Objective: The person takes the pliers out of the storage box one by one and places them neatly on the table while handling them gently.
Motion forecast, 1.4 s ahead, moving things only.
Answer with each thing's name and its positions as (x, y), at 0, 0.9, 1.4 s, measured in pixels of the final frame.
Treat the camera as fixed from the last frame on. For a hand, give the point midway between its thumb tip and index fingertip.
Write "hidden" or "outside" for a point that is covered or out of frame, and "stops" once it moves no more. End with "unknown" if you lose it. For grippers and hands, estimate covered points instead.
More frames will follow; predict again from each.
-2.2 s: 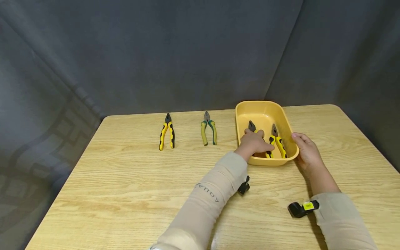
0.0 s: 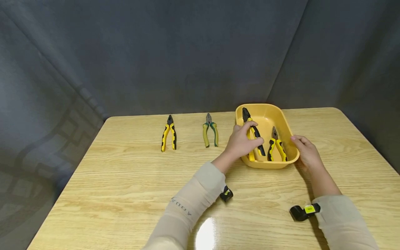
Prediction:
large yellow and black combination pliers: (251, 133) (239, 138) (229, 139)
left hand: (264, 132) (250, 136) (241, 137)

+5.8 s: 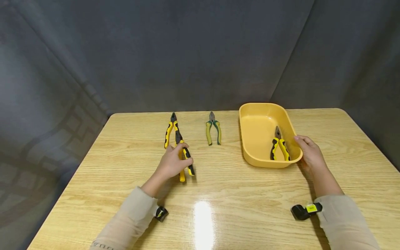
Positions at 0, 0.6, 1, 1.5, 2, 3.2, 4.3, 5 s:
large yellow and black combination pliers: (182, 155) (177, 159) (176, 161) (174, 165) (174, 170) (173, 176) stops
left hand: (192, 153) (186, 158) (185, 161) (183, 166) (183, 172) (185, 182) stops

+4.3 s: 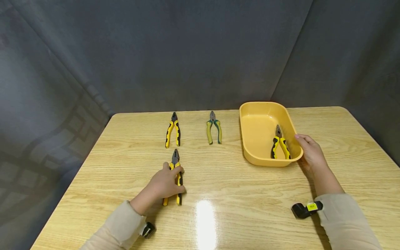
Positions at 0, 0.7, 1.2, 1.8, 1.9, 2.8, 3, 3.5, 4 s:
left hand: (186, 183) (186, 183) (186, 183) (185, 178) (185, 176) (196, 167) (200, 165) (207, 162) (216, 160)

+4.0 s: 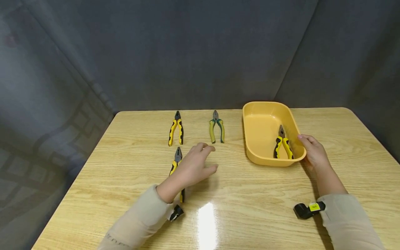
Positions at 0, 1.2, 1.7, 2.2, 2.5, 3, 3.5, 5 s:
left hand: (218, 159) (237, 155) (242, 154) (250, 153) (255, 153) (263, 151) (270, 149) (283, 143)

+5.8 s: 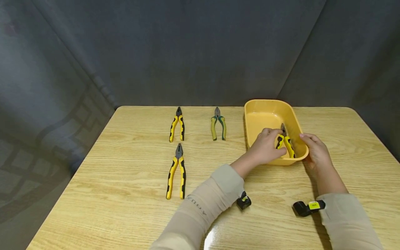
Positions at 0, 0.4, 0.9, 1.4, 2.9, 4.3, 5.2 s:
left hand: (289, 140) (291, 140) (298, 138) (301, 141) (303, 148) (299, 150) (295, 150)

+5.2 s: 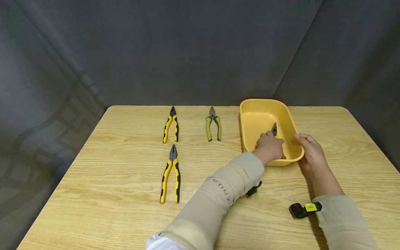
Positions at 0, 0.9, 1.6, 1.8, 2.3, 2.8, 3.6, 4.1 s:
yellow and black long-nose pliers: (273, 141) (276, 141) (277, 134) (275, 131) (269, 130) (264, 129) (257, 130) (254, 132)
left hand: (291, 150) (294, 151) (296, 142) (295, 139) (287, 138) (283, 137) (277, 139) (272, 141)

